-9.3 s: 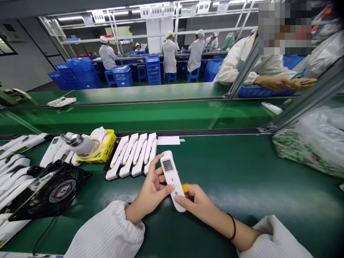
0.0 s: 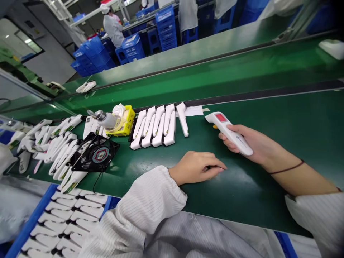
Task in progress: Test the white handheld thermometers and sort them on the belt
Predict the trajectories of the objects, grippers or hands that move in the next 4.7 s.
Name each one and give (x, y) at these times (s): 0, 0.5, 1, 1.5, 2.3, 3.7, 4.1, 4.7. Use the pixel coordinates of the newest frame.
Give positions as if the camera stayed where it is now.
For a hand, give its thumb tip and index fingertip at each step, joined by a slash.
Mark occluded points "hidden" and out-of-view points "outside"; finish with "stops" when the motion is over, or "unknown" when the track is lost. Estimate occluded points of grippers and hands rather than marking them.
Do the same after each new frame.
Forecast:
white handheld thermometer: (230, 133) (227, 135) (216, 138) (205, 142) (206, 149) (211, 153) (199, 156) (199, 156)
white handheld thermometer: (332, 49) (332, 49) (332, 49) (332, 49) (332, 49) (220, 94) (219, 112) (219, 112)
left hand: (224, 169)/(227, 169) (220, 168)/(224, 169) (220, 158)/(221, 164) (206, 143)/(189, 117) (206, 139)/(194, 126) (213, 167)/(220, 149) (122, 127)/(129, 123) (126, 121)/(125, 120)
right hand: (226, 129)/(220, 130) (224, 128)/(217, 129) (214, 131)/(210, 137) (204, 150)/(217, 162) (204, 166)/(209, 170) (215, 105)/(224, 100) (161, 109)/(169, 113) (129, 117)/(131, 119)

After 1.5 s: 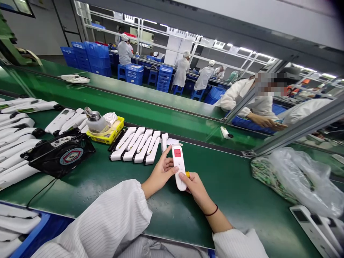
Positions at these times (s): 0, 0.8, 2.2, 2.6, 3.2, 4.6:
white handheld thermometer: (179, 167) (178, 173) (180, 178) (173, 177) (173, 177) (185, 181)
white handheld thermometer: (226, 133) (226, 133) (191, 138) (188, 149) stops
left hand: (180, 167)/(171, 146) (180, 165)/(172, 153) (179, 189)/(186, 175) (112, 134)/(118, 132) (115, 129)/(114, 128) (174, 185)/(185, 178)
right hand: (178, 173)/(183, 186) (176, 185)/(176, 191) (187, 143)/(192, 142) (154, 133)/(157, 137) (119, 127)/(120, 129) (204, 149)/(201, 153)

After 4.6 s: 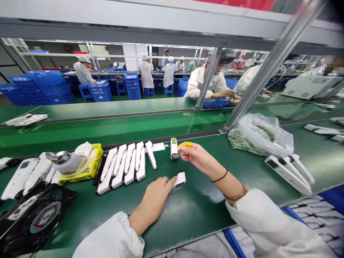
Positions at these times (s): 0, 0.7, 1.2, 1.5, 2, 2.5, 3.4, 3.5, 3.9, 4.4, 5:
white handheld thermometer: (151, 155) (151, 155) (151, 155) (151, 155) (151, 155) (150, 150) (159, 174) (160, 175) (158, 175) stops
white handheld thermometer: (176, 182) (188, 217) (199, 220) (202, 222) (232, 188) (279, 177) (272, 175) stops
white handheld thermometer: (174, 148) (174, 148) (174, 148) (174, 148) (174, 148) (174, 148) (187, 151) (187, 156) (183, 163) (185, 164) (175, 175)
left hand: (170, 189)/(178, 178) (178, 209)/(184, 230) (189, 218)/(195, 242) (192, 222)/(198, 239) (214, 208)/(211, 187) (163, 163)/(159, 155) (165, 169)/(165, 162) (165, 168)/(166, 163) (168, 169)/(162, 160) (167, 170)/(160, 161) (171, 174)/(161, 166)
right hand: (181, 148)/(181, 151) (219, 184)/(218, 183) (214, 183)/(208, 180) (209, 181)/(203, 183) (226, 181)/(220, 177) (241, 160)/(241, 155) (188, 145)/(181, 149) (185, 149)/(182, 154) (180, 158)/(178, 162) (180, 159)/(179, 161) (176, 176)/(171, 178)

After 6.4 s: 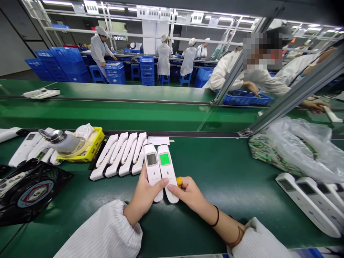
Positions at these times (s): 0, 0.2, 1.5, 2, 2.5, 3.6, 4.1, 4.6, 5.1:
white handheld thermometer: (154, 172) (154, 174) (155, 174) (154, 180) (143, 142) (149, 146) stops
white handheld thermometer: (168, 173) (168, 175) (167, 175) (182, 163) (179, 175) (165, 142) (162, 142) (159, 141) (156, 151)
white handheld thermometer: (260, 113) (260, 113) (260, 113) (260, 113) (260, 113) (260, 113) (224, 104) (224, 114) hidden
left hand: (168, 177)/(157, 162) (169, 177)/(158, 163) (167, 176)/(159, 163) (162, 174)/(158, 157) (161, 146)/(160, 140) (152, 170)/(158, 156) unknown
right hand: (167, 185)/(168, 194) (167, 186)/(163, 190) (165, 185)/(162, 191) (192, 160)/(187, 159) (172, 165)/(171, 165) (208, 127)/(206, 123) (216, 117)/(221, 119) (216, 113)/(217, 118) (188, 149)/(187, 151)

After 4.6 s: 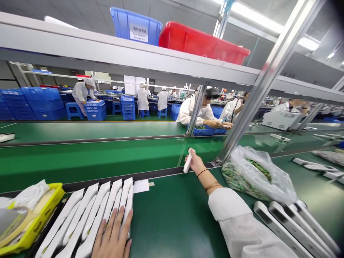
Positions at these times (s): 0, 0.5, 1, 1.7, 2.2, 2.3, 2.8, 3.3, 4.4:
white handheld thermometer: (130, 201) (123, 221) stops
white handheld thermometer: (189, 161) (164, 253) outside outside outside outside outside outside outside
left hand: (125, 236)/(133, 211) (124, 236)/(131, 212) (124, 236)/(131, 212) (137, 257)/(131, 217) outside/(133, 218) (141, 257)/(134, 217) (141, 257)/(134, 217) (141, 255)/(139, 215) outside/(125, 207)
right hand: (188, 148)/(190, 153) (165, 198)/(166, 199) (166, 202)/(161, 210) outside outside outside outside outside/(137, 257) outside

